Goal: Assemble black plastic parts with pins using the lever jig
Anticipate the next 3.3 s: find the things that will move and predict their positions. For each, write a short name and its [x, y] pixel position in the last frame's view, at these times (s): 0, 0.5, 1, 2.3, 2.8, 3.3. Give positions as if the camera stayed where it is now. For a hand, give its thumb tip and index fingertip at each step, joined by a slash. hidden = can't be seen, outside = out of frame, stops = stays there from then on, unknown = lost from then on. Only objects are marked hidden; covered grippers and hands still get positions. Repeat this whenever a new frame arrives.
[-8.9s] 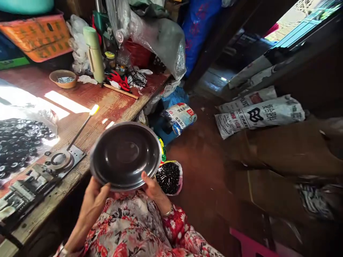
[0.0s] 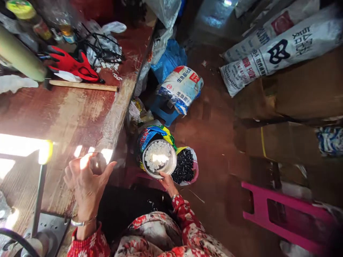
round steel bowl: [160, 158] [145, 148] [107, 120] [83, 111] stops
heap of white plastic pieces: [158, 156] [143, 146] [103, 121] [86, 113] stops
left hand: [111, 161]/[94, 154] [114, 163]/[97, 155] [101, 162]/[91, 159] unknown

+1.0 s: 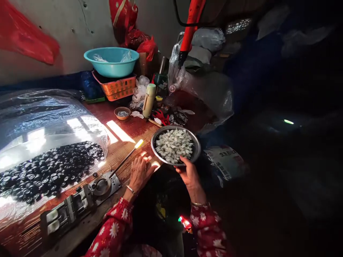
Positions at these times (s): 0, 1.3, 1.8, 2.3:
round steel bowl: [176, 146] [164, 136] stops
heap of white plastic pieces: [174, 145] [166, 137] stops
right hand: [178, 156]/[178, 158] [205, 246]/[209, 252] [194, 233]/[198, 238] [191, 222]/[196, 225]

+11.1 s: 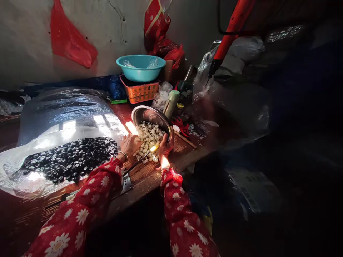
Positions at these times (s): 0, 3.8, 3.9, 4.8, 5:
round steel bowl: [152, 124] outside stops
right hand: [166, 134]/[165, 126] [130, 165]/[131, 167] [130, 162]/[131, 164] [110, 172]/[110, 171] [109, 171]/[106, 171]

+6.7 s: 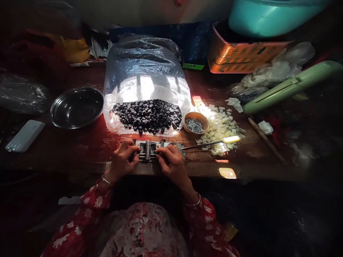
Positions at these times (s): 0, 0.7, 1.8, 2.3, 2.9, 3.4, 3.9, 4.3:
left hand: [136, 154]/[140, 150] [141, 154]/[144, 152] [143, 157]/[143, 158] unknown

